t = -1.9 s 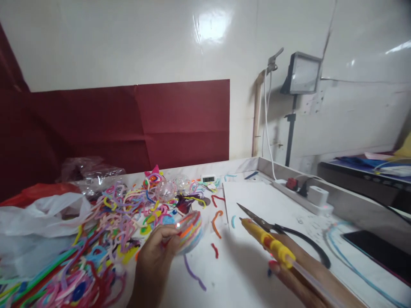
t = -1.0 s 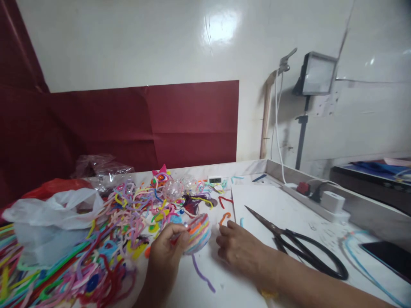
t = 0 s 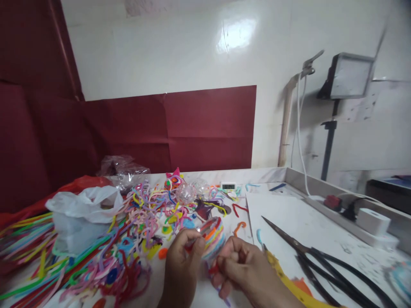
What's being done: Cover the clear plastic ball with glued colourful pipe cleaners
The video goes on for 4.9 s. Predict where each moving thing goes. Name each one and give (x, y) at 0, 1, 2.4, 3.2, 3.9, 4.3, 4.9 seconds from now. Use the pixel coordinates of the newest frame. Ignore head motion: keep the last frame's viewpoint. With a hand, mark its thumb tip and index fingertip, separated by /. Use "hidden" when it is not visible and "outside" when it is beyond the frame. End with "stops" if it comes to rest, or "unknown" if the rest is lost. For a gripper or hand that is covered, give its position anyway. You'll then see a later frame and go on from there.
plastic ball shell with rainbow stripes: (211, 239) (213, 241) (214, 245) (214, 247) stops
short red pipe cleaner: (214, 269) (212, 234) (209, 240) (207, 244) (207, 251) (206, 251) (206, 254)
left hand: (201, 237)/(202, 243) (204, 239)/(206, 245) (206, 242)/(209, 249) (203, 246)/(204, 251) (204, 249)/(205, 254) stops
right hand: (210, 260)/(220, 261) (218, 237)/(220, 240) (227, 260)/(210, 254) (219, 239)/(224, 243) (222, 248)/(221, 253) (224, 250)/(223, 254) (229, 252)/(228, 259)

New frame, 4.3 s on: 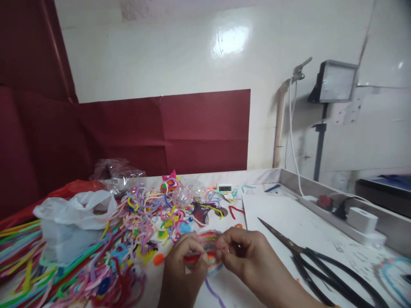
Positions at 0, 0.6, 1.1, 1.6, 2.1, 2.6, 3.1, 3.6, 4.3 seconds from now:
plastic ball shell with rainbow stripes: (209, 252) (209, 253) (210, 253) (211, 252) (209, 254) (211, 256) (211, 256) (216, 264) (215, 267)
short red pipe cleaner: (203, 256) (202, 258) (203, 260) (204, 260) (207, 255) (207, 258) (208, 258) (212, 262) (213, 262)
right hand: (221, 253)/(219, 258) (225, 255)/(225, 263) (223, 253)/(226, 262) (225, 254)/(226, 263) (229, 256)/(227, 257) (225, 249)/(223, 258) (225, 253)/(223, 254) (231, 259)/(223, 265) (233, 265)/(218, 266)

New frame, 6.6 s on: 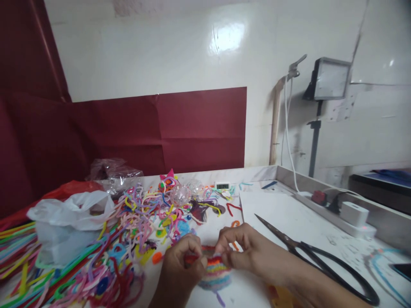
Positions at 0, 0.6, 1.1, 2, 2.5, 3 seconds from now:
short red pipe cleaner: (209, 260) (212, 260) (207, 262) (204, 264) (210, 252) (213, 247)
left hand: (200, 260)/(197, 264) (201, 255)/(200, 261) (212, 259)/(209, 271) (203, 266)/(206, 270) (204, 254)/(202, 258) (203, 251)/(200, 256)
right hand: (228, 262)/(217, 263) (231, 262)/(220, 263) (224, 264)/(217, 268) (222, 266)/(216, 250) (218, 254)/(213, 240) (235, 241)/(228, 234)

